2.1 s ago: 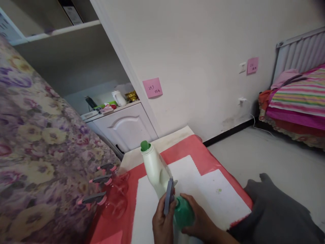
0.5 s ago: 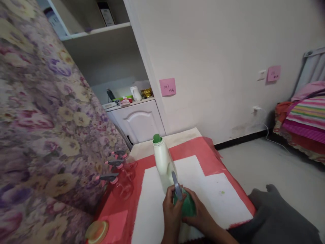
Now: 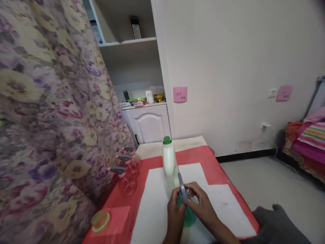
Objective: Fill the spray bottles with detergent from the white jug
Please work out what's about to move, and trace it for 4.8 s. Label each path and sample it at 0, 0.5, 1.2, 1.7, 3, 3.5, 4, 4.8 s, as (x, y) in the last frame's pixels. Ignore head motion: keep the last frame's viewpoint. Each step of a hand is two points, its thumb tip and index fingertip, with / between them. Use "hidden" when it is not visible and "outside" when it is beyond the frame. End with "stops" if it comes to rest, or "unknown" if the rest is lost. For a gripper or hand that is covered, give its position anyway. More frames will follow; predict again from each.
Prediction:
left hand: (186, 200)/(185, 190) (185, 201)/(181, 187) (182, 201)/(181, 189) (186, 193)/(186, 190) (185, 196)/(183, 193) (178, 186)/(181, 187) (184, 185)/(180, 190) (184, 186)/(180, 191)
right hand: (187, 198)/(184, 189) (187, 197)/(182, 196) (185, 199)/(183, 195) (186, 199)/(183, 186) (184, 198)/(181, 189) (186, 199)/(183, 194) (188, 198)/(186, 194) (185, 200)/(184, 192)

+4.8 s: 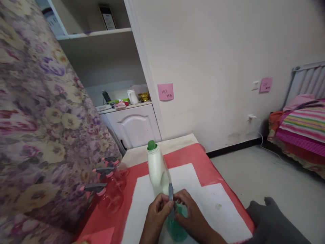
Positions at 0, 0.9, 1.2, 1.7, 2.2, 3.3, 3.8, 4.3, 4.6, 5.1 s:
green translucent spray bottle: (177, 226) (178, 227) (178, 227) (177, 231) (178, 226) outside (101, 232) (100, 233) stops
grey trigger spray head with green collar: (171, 199) (171, 199) (172, 200) (174, 202) (173, 199) (164, 223) (92, 211) (89, 213) (88, 214) (88, 215)
left hand: (172, 200)/(169, 206) (173, 201)/(170, 207) (173, 202)/(171, 207) (175, 205)/(171, 209) (168, 205)/(170, 203) outside/(165, 230) (110, 231)/(91, 228) unknown
right hand: (176, 215)/(174, 206) (176, 215)/(173, 207) (175, 216)/(173, 207) (174, 217)/(173, 210) (180, 234)/(180, 203) outside/(178, 231) outside stops

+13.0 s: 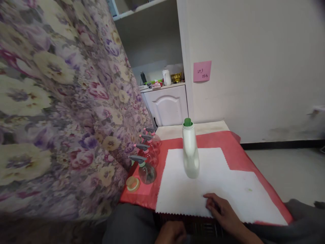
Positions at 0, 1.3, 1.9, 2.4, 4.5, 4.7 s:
right hand: (208, 205)/(204, 199) (207, 204)/(203, 199) (208, 204)/(203, 199) (208, 204)/(203, 198) (189, 200)/(189, 198) (199, 203)/(196, 197)

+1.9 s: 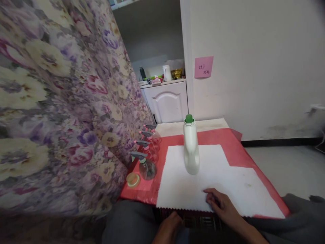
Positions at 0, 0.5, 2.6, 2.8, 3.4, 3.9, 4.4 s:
left hand: (183, 223)/(182, 230) (187, 227)/(188, 238) unknown
right hand: (208, 199)/(204, 194) (209, 199)/(204, 193) (190, 195)/(190, 193) (199, 198)/(197, 193) (203, 197)/(202, 201) (205, 198)/(201, 199) (203, 196)/(200, 197)

